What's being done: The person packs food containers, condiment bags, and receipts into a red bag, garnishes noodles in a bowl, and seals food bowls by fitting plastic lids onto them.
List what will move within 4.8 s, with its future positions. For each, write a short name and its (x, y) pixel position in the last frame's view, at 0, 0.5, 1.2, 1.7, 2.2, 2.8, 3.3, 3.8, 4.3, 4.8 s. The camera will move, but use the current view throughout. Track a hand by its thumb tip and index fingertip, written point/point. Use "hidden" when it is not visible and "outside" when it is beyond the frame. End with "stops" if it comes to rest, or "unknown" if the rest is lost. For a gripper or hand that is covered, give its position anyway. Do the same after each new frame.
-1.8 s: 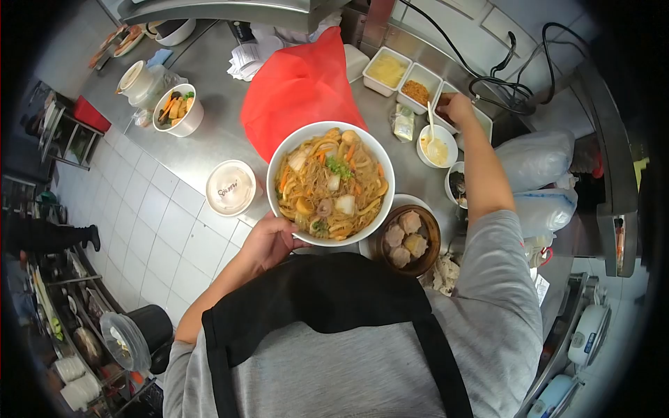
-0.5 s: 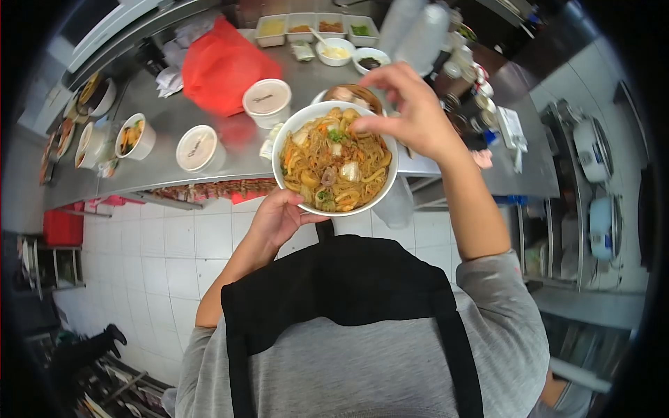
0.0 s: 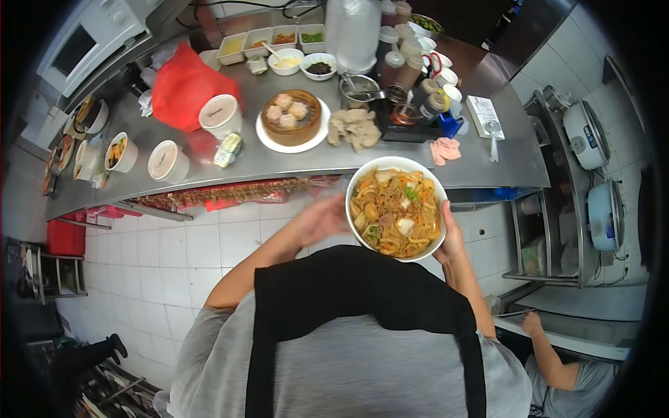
white bowl of noodles: (396, 209) (499, 170) (514, 115) (493, 80) (487, 70) stops
bamboo dumpling steamer on white plate: (292, 118) (291, 116) (303, 156) (420, 176) (489, 77) (470, 74) (457, 64) stops
wooden clothespin: hidden (461, 82) (461, 82) (461, 82) (463, 83) (514, 78) (496, 76) hidden hidden hidden
left hand: (339, 198)/(349, 195) (278, 144)/(275, 145) (291, 199)/(282, 199) (414, 241)/(398, 235) (480, 97)/(469, 91) (458, 84)/(454, 82) (452, 76)/(446, 74) (532, 116)/(532, 107) (311, 227)/(302, 215) (162, 111)/(139, 95)
right hand: (448, 200)/(422, 195) (532, 184)/(513, 173) (529, 128)/(521, 125) (506, 87)/(498, 88) (463, 84)/(458, 82) (516, 82)/(514, 78) (495, 77)/(493, 71) (507, 55)/(509, 53) (341, 115)/(331, 112) (192, 81)/(194, 63)

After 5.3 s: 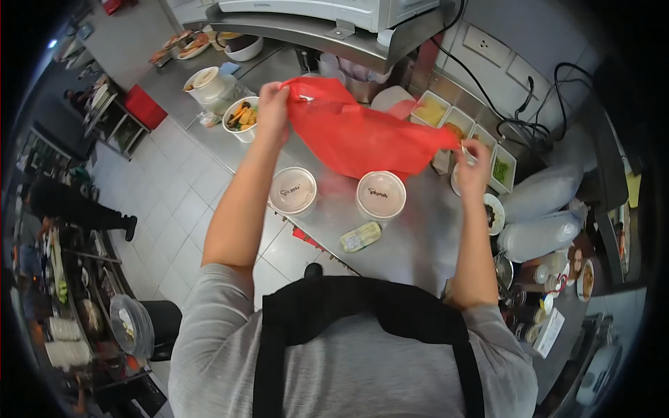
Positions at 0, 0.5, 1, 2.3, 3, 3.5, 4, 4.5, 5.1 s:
red bag: (361, 134) (366, 144) (361, 141) (340, 136) (330, 140) (335, 127) (345, 139) (340, 145) (371, 144)
white lidded paper container: (380, 196) (380, 196) (380, 196) (375, 175) hidden hidden (309, 130) hidden hidden
white lidded paper container: (293, 191) (293, 191) (293, 191) (293, 191) (293, 191) (293, 191) (294, 197) (349, 129) (349, 118)
left hand: (286, 84)/(285, 83) (313, 134)/(316, 127) (298, 116)/(304, 109) (292, 131)/(310, 106) (293, 137)/(316, 120) (312, 93)/(325, 85) (305, 114)/(326, 92) (297, 115)/(323, 89) (336, 131)/(351, 109)
right hand: (458, 149)/(464, 144) (339, 140)/(340, 137) (348, 148)/(354, 150) (362, 182)/(383, 134) (308, 156)/(311, 137) (332, 131)/(336, 120) (307, 197)/(314, 207) (374, 123)/(375, 132) (405, 144)/(405, 132)

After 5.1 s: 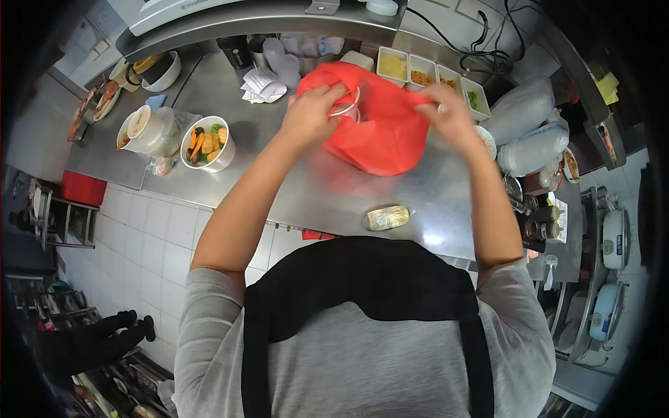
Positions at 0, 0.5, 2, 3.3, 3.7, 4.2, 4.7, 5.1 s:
white paper receipt: hidden hidden hidden hidden hidden hidden (514, 223) (500, 243)
left hand: (336, 119)/(344, 90) (402, 168)/(408, 142) (369, 176)/(385, 168) (366, 129)/(373, 118) (338, 64)/(337, 54) (327, 108)/(325, 92) (516, 223)/(515, 210) (498, 243)/(497, 237)
right hand: (420, 111)/(414, 99) (405, 111)/(407, 110) (399, 242)/(382, 226) (376, 127)/(372, 108) (448, 146)/(436, 132) unknown

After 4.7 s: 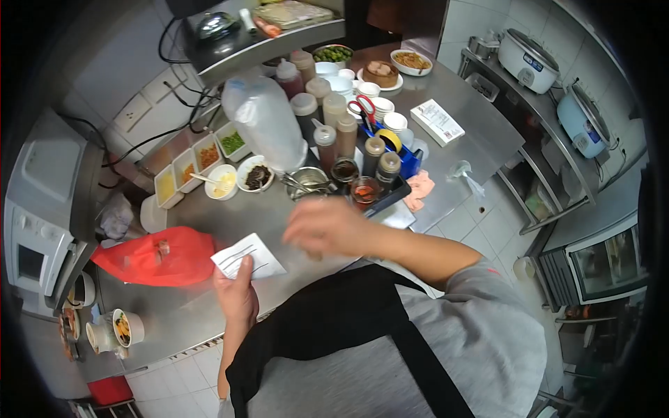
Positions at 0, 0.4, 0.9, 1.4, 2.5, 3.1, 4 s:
red bag: (159, 257) (159, 257) (159, 257) (159, 257) (173, 255) stops
white paper receipt: (248, 258) (295, 263) (314, 229) (282, 212) (95, 255) (138, 279) (128, 277)
left hand: (244, 258)/(237, 247) (288, 268)/(286, 262) (309, 231)/(307, 222) (275, 211)/(273, 199) (124, 287)/(114, 275) (135, 307)/(134, 303) (125, 304)/(115, 293)
right hand: (297, 239)/(293, 237) (405, 149)/(412, 155) (422, 160)/(419, 162) (420, 162)/(423, 164) (81, 243)/(63, 208) (126, 264)/(119, 257) (128, 264)/(124, 258)

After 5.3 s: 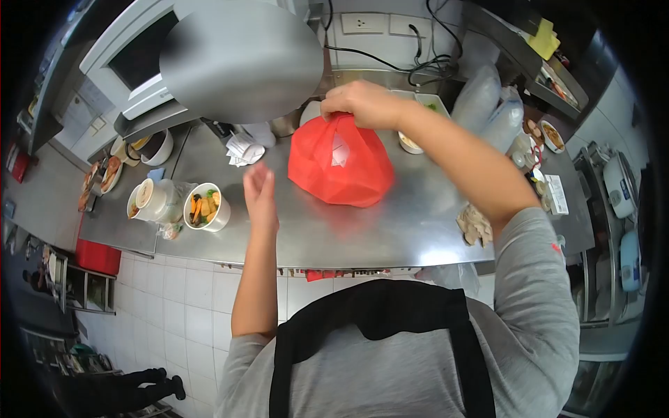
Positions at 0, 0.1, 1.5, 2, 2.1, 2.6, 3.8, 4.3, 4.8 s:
red bag: (340, 162) (349, 159) (609, 255) (593, 180) (587, 163) (573, 132) stops
white paper receipt: (340, 153) (351, 149) hidden hidden hidden (575, 120) hidden hidden hidden
left hand: (271, 172)/(262, 164) (286, 207)/(288, 203) (565, 229)/(566, 237) (559, 235)/(554, 224) (556, 236)/(552, 225) (556, 233)/(551, 223) (557, 234)/(553, 223) (556, 258)/(556, 246) (527, 307)/(526, 299)
right hand: (351, 116)/(335, 117) (369, 112)/(354, 112) (632, 244)/(633, 237) (609, 166)/(607, 160) (601, 148)/(599, 143) (582, 116)/(581, 107) (540, 158)/(534, 153) (562, 184)/(558, 185) (566, 207)/(571, 196)

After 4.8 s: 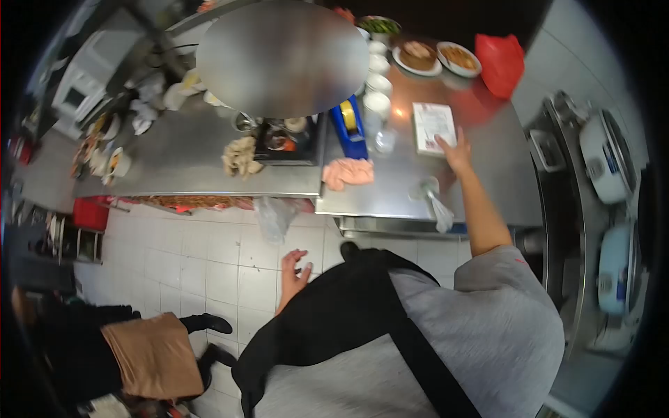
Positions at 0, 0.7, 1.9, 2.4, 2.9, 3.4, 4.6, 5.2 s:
white printed takeout box: (434, 129) (434, 129) (440, 176) (440, 161) (147, 147) (134, 155) (132, 143) (132, 143)
clear plastic bag with condiment cup: (433, 196) (380, 166) (427, 168) (430, 156) (150, 147) (131, 144) (217, 174) (211, 136)
red-handled scissors: (339, 76) (339, 76) (339, 76) (339, 76) hidden hidden (399, 149) (416, 190)
left hand: (310, 266)/(305, 253) (360, 180)/(367, 146) (422, 177)/(418, 165) (402, 177)/(416, 147) (148, 161)/(150, 149) (136, 153)/(134, 158) (205, 190)/(209, 185) (202, 133)/(197, 120)
right hand: (437, 142)/(460, 129) (376, 162)/(380, 157) (443, 180)/(454, 188) (461, 186)/(472, 177) (147, 52)/(146, 24) outside (417, 168)/(412, 163) (414, 199)/(424, 198)

